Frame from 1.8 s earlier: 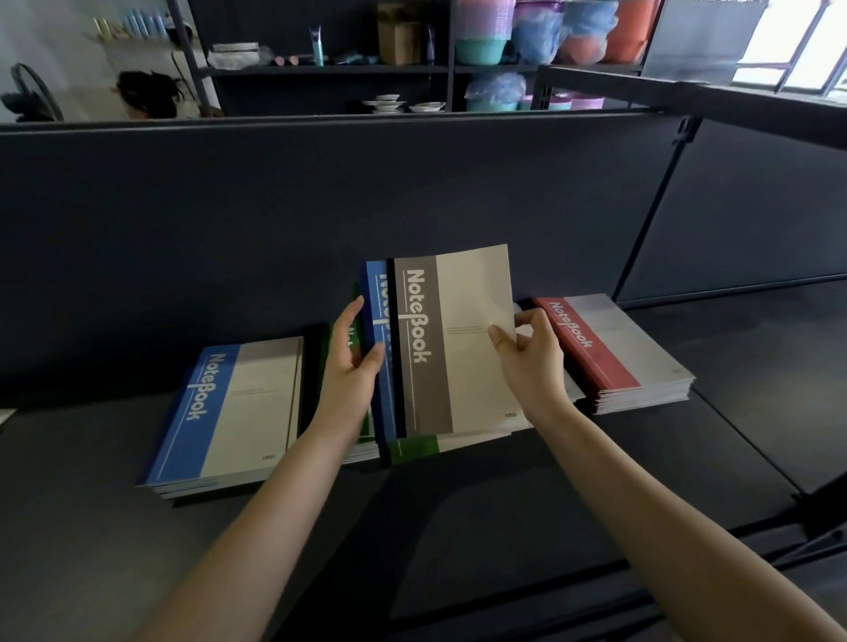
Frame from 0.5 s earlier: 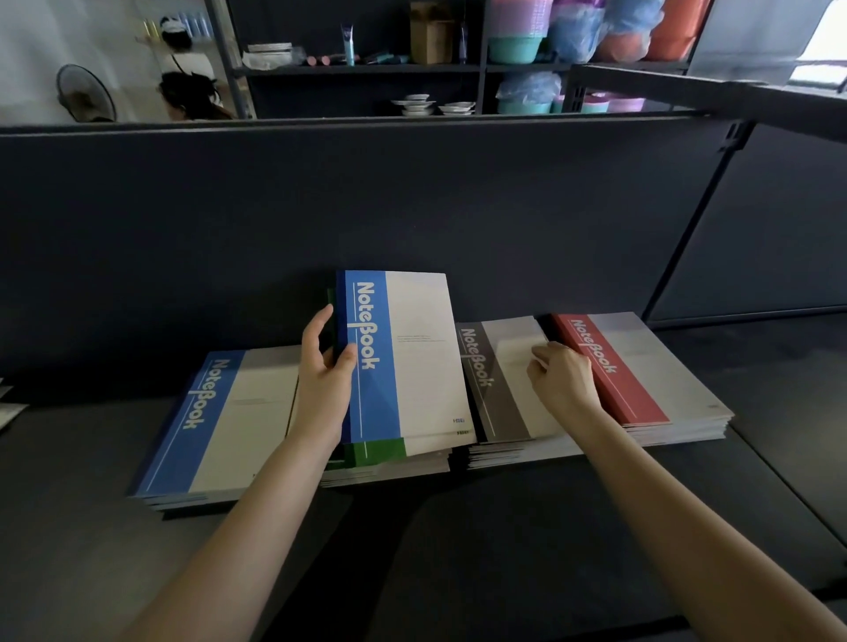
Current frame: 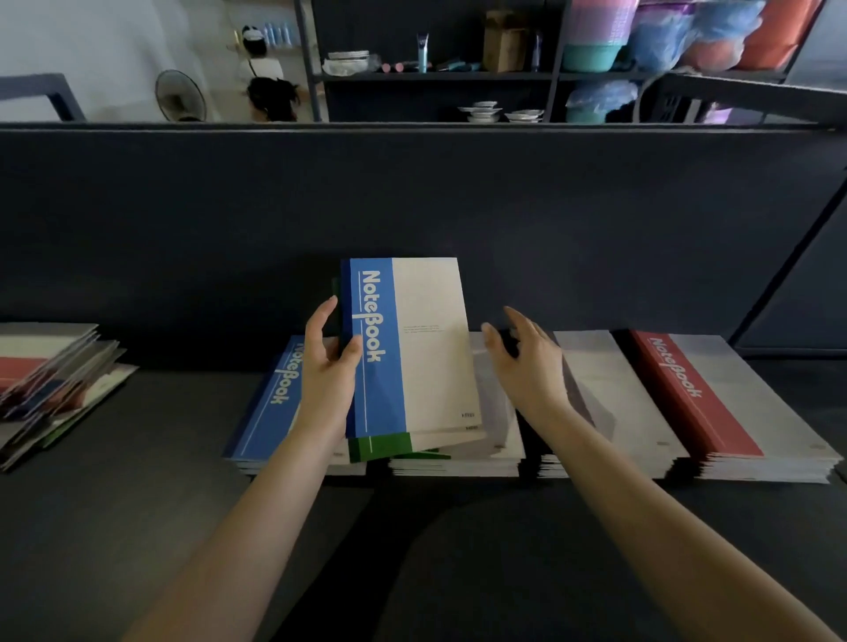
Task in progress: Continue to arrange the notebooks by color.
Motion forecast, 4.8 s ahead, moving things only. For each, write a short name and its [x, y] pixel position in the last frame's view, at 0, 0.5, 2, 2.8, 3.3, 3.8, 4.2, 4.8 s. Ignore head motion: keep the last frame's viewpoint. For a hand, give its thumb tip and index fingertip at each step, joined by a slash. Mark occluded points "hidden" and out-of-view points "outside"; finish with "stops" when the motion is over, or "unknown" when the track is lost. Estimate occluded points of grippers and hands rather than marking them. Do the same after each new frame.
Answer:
blue-striped notebook: [410, 345] [316, 365] [337, 391] [330, 389] stops
green-striped notebook: [394, 443] [284, 473] [169, 393] [338, 381] [441, 391] [448, 387] stops
left hand: [360, 331]/[340, 303] [255, 360]/[221, 320] [77, 371]/[42, 340] [258, 348]/[239, 313] [344, 385]/[349, 360] [359, 417]/[362, 380] stops
right hand: [490, 324]/[511, 303] [336, 353]/[371, 318] [361, 387]/[369, 347] [352, 377]/[380, 336] [460, 387]/[479, 340] [481, 399]/[460, 379] [440, 394]/[455, 379] [437, 385]/[450, 359]

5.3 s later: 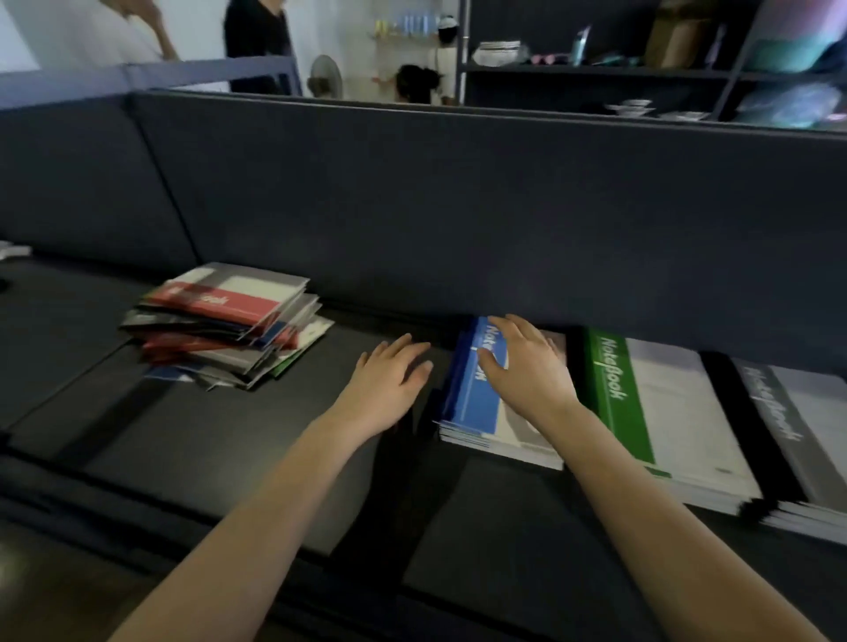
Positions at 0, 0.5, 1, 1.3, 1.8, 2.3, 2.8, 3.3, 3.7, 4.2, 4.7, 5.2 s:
red-striped notebook: [228, 293] [228, 293] [228, 293] [228, 293] [241, 289] [236, 280] [228, 300] [229, 342] [257, 356] [376, 350] [558, 369] [806, 420]
gray-striped notebook: hidden hidden hidden hidden hidden hidden [213, 322] [140, 298] [167, 288] [305, 278] [495, 284] [701, 355]
left hand: [431, 361]/[432, 338] [273, 347]/[271, 331] [187, 359]/[192, 336] [167, 355]/[172, 332] [160, 356]/[168, 333] [153, 368]/[161, 342] [147, 344]/[116, 314] [190, 356]/[147, 308] [205, 351]/[173, 301] [325, 342]/[311, 297] [523, 346]/[505, 302] [715, 386]/[723, 326]
right hand: [487, 345]/[498, 311] [316, 329]/[325, 293] [227, 325]/[250, 294] [223, 323]/[247, 296] [224, 310]/[242, 299] [244, 307]/[241, 291] [227, 334]/[208, 304] [200, 401]/[213, 375] [277, 369]/[287, 333] [396, 350]/[422, 323] [593, 378]/[622, 359] outside

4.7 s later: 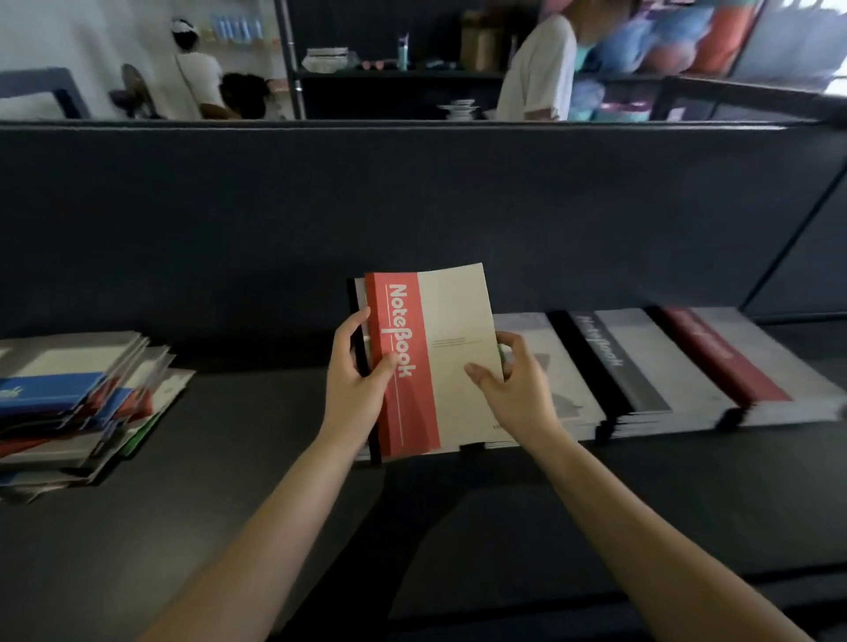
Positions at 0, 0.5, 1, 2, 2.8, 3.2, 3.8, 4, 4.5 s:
red-striped notebook: [434, 360] [625, 350] [718, 353] [751, 350] [747, 351] [747, 351] [747, 351] [747, 351] hidden
gray-striped notebook: [359, 294] [541, 318] [626, 328] [628, 357] stops
left hand: [395, 349]/[369, 310] [555, 341]/[548, 291] [650, 340]/[639, 296] [704, 379]/[670, 345] [691, 366]/[665, 337] [688, 365]/[664, 338] [574, 334]/[578, 321] [493, 335]/[499, 319] [295, 374]/[305, 351]
right hand: [464, 360]/[484, 337] [651, 356]/[676, 341] [742, 363]/[763, 348] [788, 351]/[762, 344] [746, 349]/[746, 341] [747, 351]/[744, 346] [641, 324]/[633, 308] [557, 320]/[548, 299] [367, 343]/[358, 307]

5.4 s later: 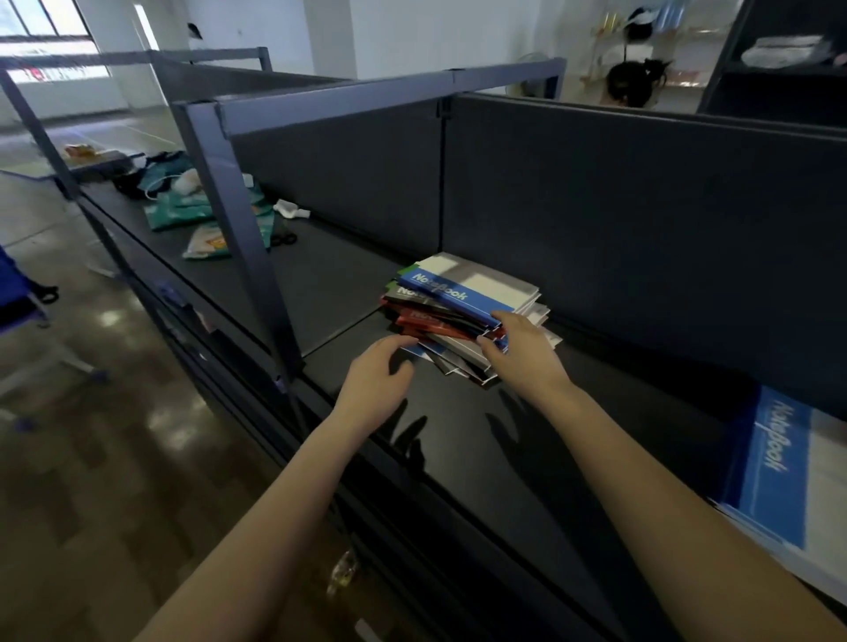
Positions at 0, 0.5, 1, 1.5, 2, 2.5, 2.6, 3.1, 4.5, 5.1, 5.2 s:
blue-striped notebook: [470, 287] [470, 287] [469, 283] [486, 287] [486, 315] [482, 337] [490, 341] [628, 373] outside outside outside
green-striped notebook: hidden hidden hidden [419, 259] [428, 262] [444, 261] [452, 264] [614, 272] outside [786, 480] [747, 477]
red-striped notebook: hidden hidden hidden hidden hidden hidden hidden hidden hidden [759, 602] [717, 591]
left hand: [406, 361]/[420, 334] [390, 354]/[405, 330] [401, 348]/[417, 328] [416, 339]/[415, 303] [480, 319]/[446, 279] [462, 341]/[442, 289] [467, 339]/[447, 291] [593, 366]/[588, 305] outside [743, 464]/[731, 403] [697, 459]/[685, 401]
right hand: [482, 335]/[494, 306] [475, 320]/[488, 299] [485, 305]/[488, 301] [493, 307]/[505, 308] [477, 353]/[485, 347] [505, 374]/[508, 347] [525, 368]/[530, 342] [675, 375]/[707, 353] outside outside outside

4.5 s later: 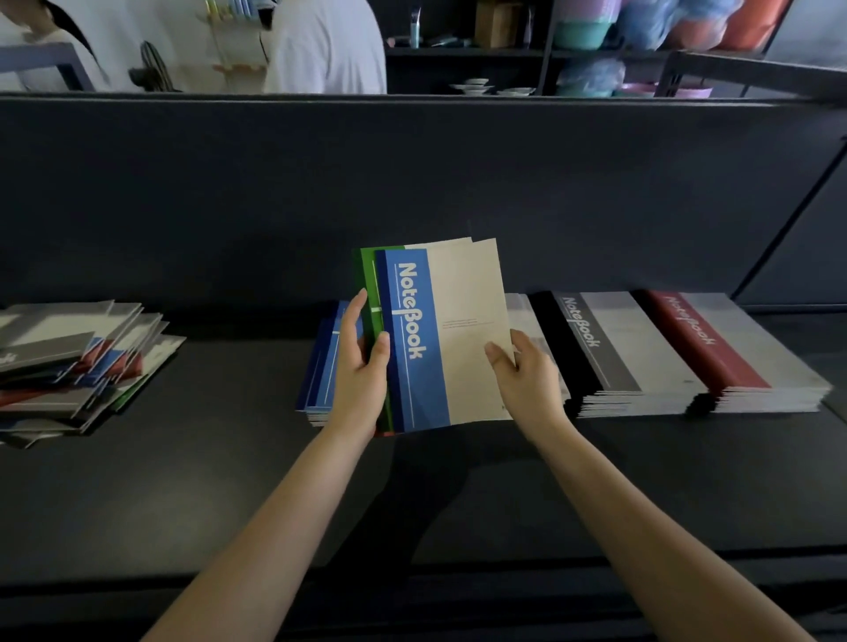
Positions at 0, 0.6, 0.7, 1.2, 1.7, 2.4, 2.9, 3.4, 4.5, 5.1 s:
blue-striped notebook: [447, 335] [407, 330] [395, 330] [368, 351] [372, 356] [368, 355] stops
green-striped notebook: [372, 298] [312, 369] [293, 382] [185, 416] [230, 402] [403, 354] [497, 350] [509, 352] hidden [509, 349]
red-striped notebook: hidden [330, 459] [308, 472] [227, 507] [260, 496] [324, 307] [408, 309] [368, 350] [478, 335] [672, 326]
left hand: [382, 332]/[365, 292] [281, 375]/[247, 335] [252, 391]/[214, 351] [122, 445]/[64, 412] [170, 427]/[121, 392] [355, 354]/[324, 307] [445, 336]/[413, 296] [347, 328]/[310, 300] [482, 309]/[451, 276] [676, 337]/[661, 306]
right hand: [490, 339]/[490, 349] [450, 337]/[450, 309] [440, 339]/[434, 308] [405, 358]/[404, 308] [411, 362]/[406, 330] [428, 323]/[434, 333] [515, 348]/[537, 324] [524, 344]/[539, 319] [545, 317]/[540, 311] [761, 338]/[774, 309]

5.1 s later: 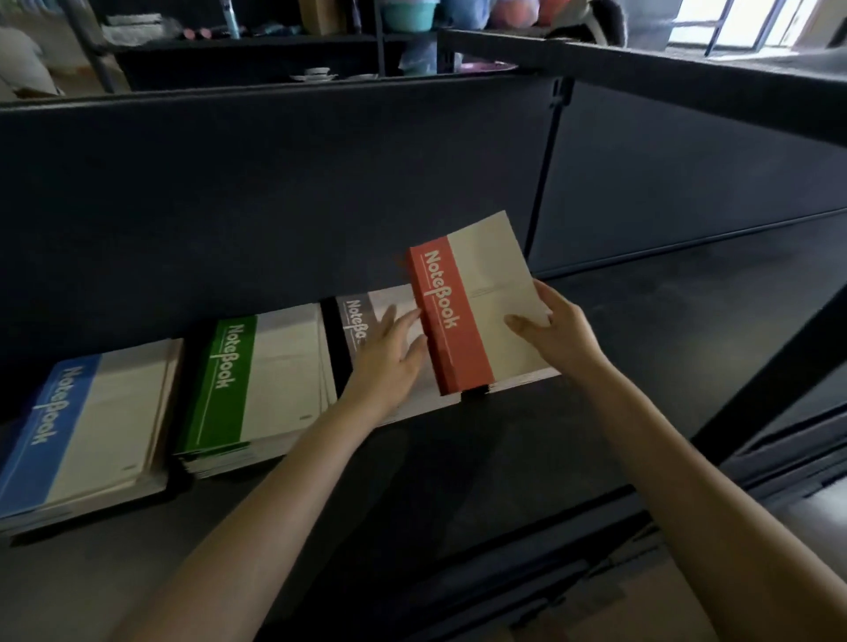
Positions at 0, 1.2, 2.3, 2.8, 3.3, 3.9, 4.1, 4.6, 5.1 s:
green-striped notebook: [258, 380] [258, 380] [263, 372] [251, 380] [210, 389] hidden hidden hidden hidden
red-striped notebook: [482, 304] [505, 324] [523, 307] [523, 307] [523, 307] hidden hidden hidden hidden
left hand: [422, 331]/[413, 299] [459, 354]/[448, 323] [264, 450]/[222, 362] [266, 439]/[229, 353] [47, 478]/[13, 395] outside outside outside outside
right hand: [502, 315]/[517, 282] [513, 314]/[517, 306] [283, 436]/[293, 352] [266, 439]/[270, 356] [27, 454]/[36, 390] outside outside outside outside

